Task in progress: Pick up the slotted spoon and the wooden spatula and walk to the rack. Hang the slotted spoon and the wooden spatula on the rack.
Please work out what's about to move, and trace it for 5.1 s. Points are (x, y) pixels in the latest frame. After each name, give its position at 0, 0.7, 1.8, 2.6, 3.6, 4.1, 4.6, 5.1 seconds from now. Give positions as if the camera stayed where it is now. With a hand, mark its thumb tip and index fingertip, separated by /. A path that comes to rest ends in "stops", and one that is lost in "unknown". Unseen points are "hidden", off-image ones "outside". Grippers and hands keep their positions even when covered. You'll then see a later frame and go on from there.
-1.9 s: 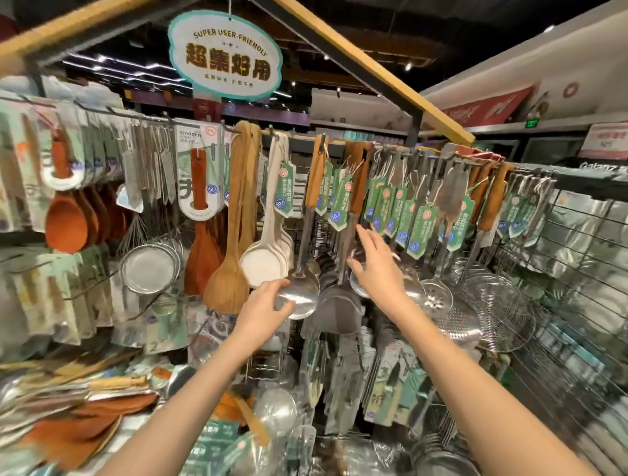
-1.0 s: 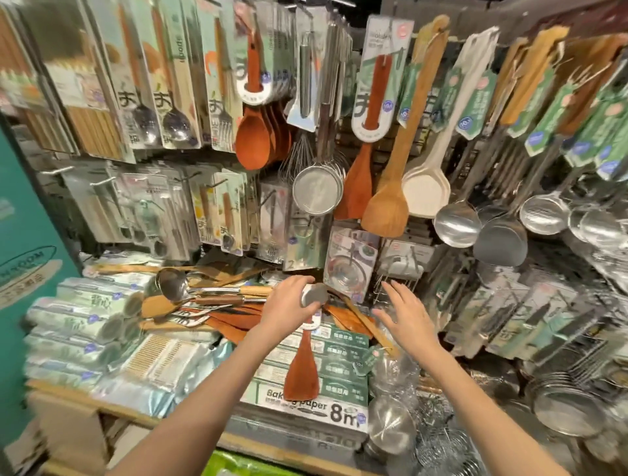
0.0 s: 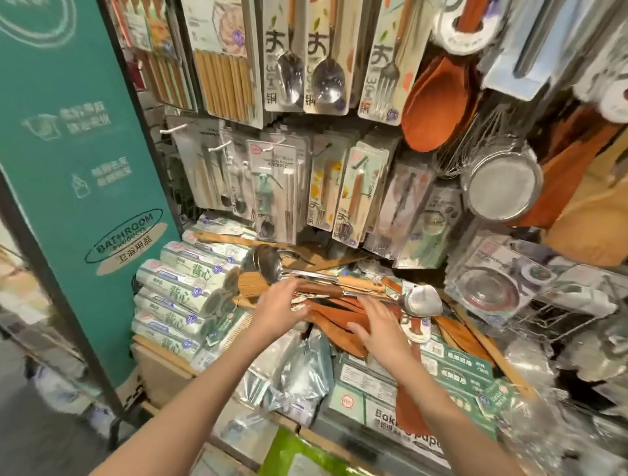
metal spatula with dark wooden handle: (365, 293) (363, 300) (322, 313) (364, 359) (491, 258) (526, 206) (527, 194) (563, 222)
red-brown wooden spatula with white label: (415, 365) (415, 365) (417, 367) (450, 363) (622, 252) outside (609, 148) (618, 141)
left hand: (313, 304)/(307, 277) (291, 302)/(292, 284) (322, 229)/(318, 241) (371, 269)/(369, 274) outside/(607, 134) outside outside outside
right hand: (348, 320)/(358, 292) (324, 302)/(324, 288) (403, 333)/(409, 328) (442, 366)/(445, 327) outside outside outside outside

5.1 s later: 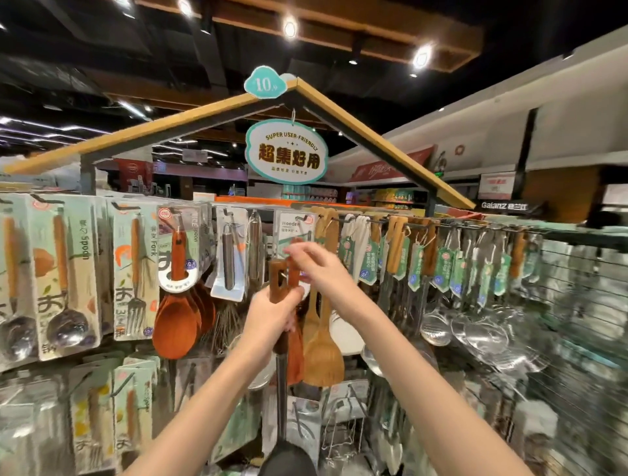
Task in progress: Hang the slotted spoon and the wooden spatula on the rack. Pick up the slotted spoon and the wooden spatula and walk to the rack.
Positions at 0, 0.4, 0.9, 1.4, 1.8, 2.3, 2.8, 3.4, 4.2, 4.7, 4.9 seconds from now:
metal spatula with dark wooden handle: (282, 378) (362, 376) (440, 326) (438, 315) (434, 318) (426, 305) stops
left hand: (299, 288)/(293, 301) (386, 304)/(390, 296) (459, 277)/(448, 256) (455, 267)/(459, 252) (454, 263)/(451, 251) (425, 305)/(417, 291) (422, 339)/(407, 318) (397, 415)/(371, 379) outside/(270, 464) outside outside
right hand: (287, 251)/(282, 251) (367, 288)/(366, 267) (456, 236)/(465, 221) (451, 230)/(455, 216) (449, 229)/(452, 217) (435, 232)/(438, 224) (431, 277)/(449, 238) (427, 381)/(429, 342) outside/(355, 465) outside outside

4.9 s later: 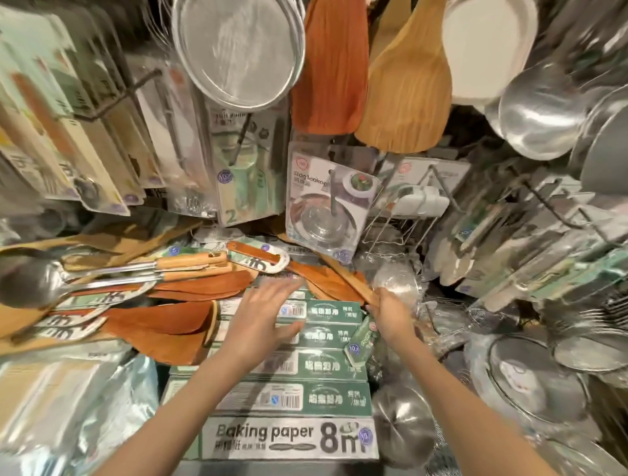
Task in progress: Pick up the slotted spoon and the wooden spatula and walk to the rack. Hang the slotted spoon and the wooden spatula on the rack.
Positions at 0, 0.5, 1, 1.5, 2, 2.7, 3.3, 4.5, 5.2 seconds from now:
light wooden spatula: (353, 280) (302, 291) (125, 361) (37, 358) (46, 340) (45, 348) (5, 362) (95, 375) (279, 324)
steel ladle with light wooden handle: (113, 270) (113, 270) (113, 270) (113, 270) (144, 269) (129, 271) (106, 253) (176, 329) (397, 268)
left hand: (308, 319)/(304, 274) (311, 323)/(305, 279) (205, 347)/(216, 336) (60, 299)/(61, 296) (65, 286)/(66, 288) (77, 283)/(86, 283) (27, 298)/(41, 290) (145, 349)/(137, 334) (372, 272)/(364, 320)
right hand: (373, 304)/(376, 299) (377, 318)/(367, 303) (237, 346)/(227, 323) (142, 297)/(160, 256) (175, 270)/(182, 255) (176, 261)/(165, 250) (145, 260)/(146, 242) (247, 242)/(230, 243) unknown

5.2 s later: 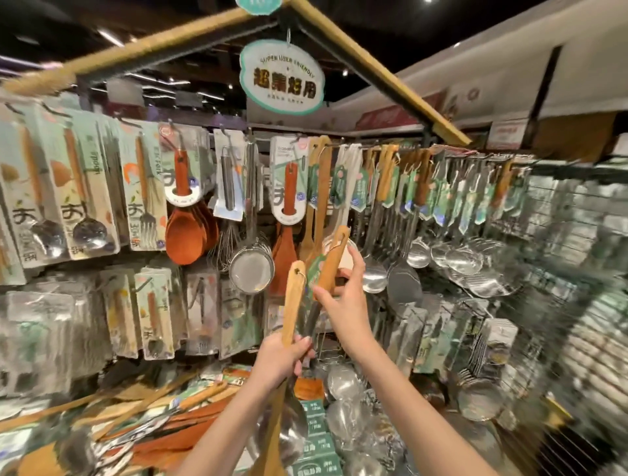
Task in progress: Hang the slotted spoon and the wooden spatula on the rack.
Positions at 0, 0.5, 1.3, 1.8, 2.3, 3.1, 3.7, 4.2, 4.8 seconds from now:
light wooden spatula: (282, 378) (353, 297) (367, 250) (363, 247) (354, 244) (331, 238) (326, 229) (321, 219) (321, 219)
steel ladle with light wooden handle: (309, 329) (410, 264) (403, 244) (384, 235) (377, 230) stops
left hand: (309, 338)/(309, 351) (383, 266)/(385, 270) (401, 205)/(398, 216) (380, 187)/(386, 193) (368, 189)/(373, 201) (339, 188)/(341, 195) (320, 221)/(316, 207) (327, 267)/(313, 247) (275, 344)/(259, 318)
right hand: (313, 287)/(346, 242) (411, 220)/(437, 174) (403, 196)/(420, 153) (388, 195)/(406, 153) (370, 164)/(376, 136) (334, 171)/(339, 138) (322, 175)/(330, 141) (337, 239)/(336, 216) (299, 328)/(299, 298)

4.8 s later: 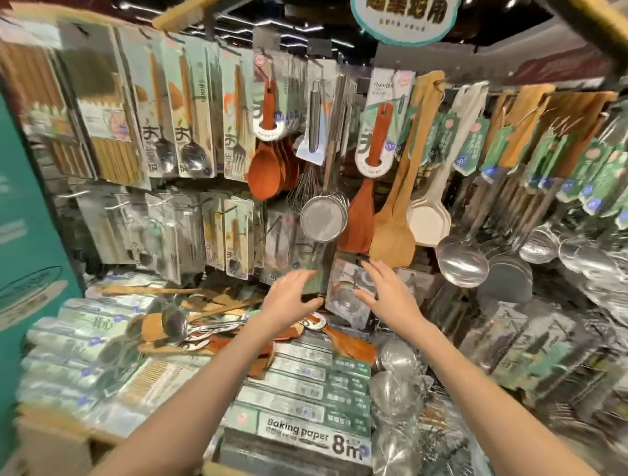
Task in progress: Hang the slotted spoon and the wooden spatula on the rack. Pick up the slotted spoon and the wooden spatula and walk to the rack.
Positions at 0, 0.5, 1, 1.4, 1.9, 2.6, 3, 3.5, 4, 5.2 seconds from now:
steel ladle with light wooden handle: (226, 325) (226, 325) (226, 325) (225, 324) (226, 316) (153, 324) (153, 327) (189, 321) (261, 338) (359, 197)
light wooden spatula: (201, 315) (201, 315) (201, 315) (201, 315) (201, 315) (204, 314) (213, 317) (243, 329) (284, 337) (413, 214)
left hand: (325, 295)/(317, 266) (214, 313)/(215, 288) (199, 333)/(203, 311) (226, 327)/(231, 318) (226, 317)/(229, 314) (159, 327)/(157, 324) (159, 327)/(165, 328) (196, 340)/(207, 320) (277, 363)/(268, 371) (385, 204)/(390, 198)
right hand: (353, 287)/(363, 258) (249, 327)/(267, 302) (221, 336)/(236, 313) (231, 336)/(243, 319) (242, 335)/(252, 327) (224, 312)/(216, 300) (229, 315)/(223, 306) (243, 328)/(240, 319) (308, 331)/(288, 312) (430, 152)/(449, 101)

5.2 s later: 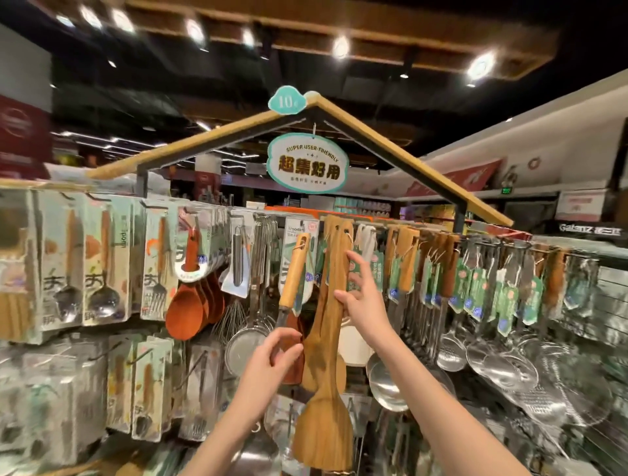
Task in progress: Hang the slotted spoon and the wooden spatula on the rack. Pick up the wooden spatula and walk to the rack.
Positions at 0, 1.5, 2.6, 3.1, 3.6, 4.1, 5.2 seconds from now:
steel ladle with light wooden handle: (275, 343) (409, 341) (415, 329) (411, 321) (399, 316) (399, 316) hidden
light wooden spatula: (332, 348) (329, 309) (329, 309) (329, 309) (329, 309) (329, 309) hidden
left hand: (302, 345)/(306, 339) (420, 342)/(435, 329) (413, 340)/(417, 321) (387, 349)/(386, 326) (298, 391)/(293, 358) (184, 437)/(190, 397) outside
right hand: (337, 289)/(344, 250) (412, 285)/(432, 246) (413, 282)/(425, 249) (408, 304)/(417, 270) (353, 360)/(362, 330) (235, 429)/(259, 390) outside

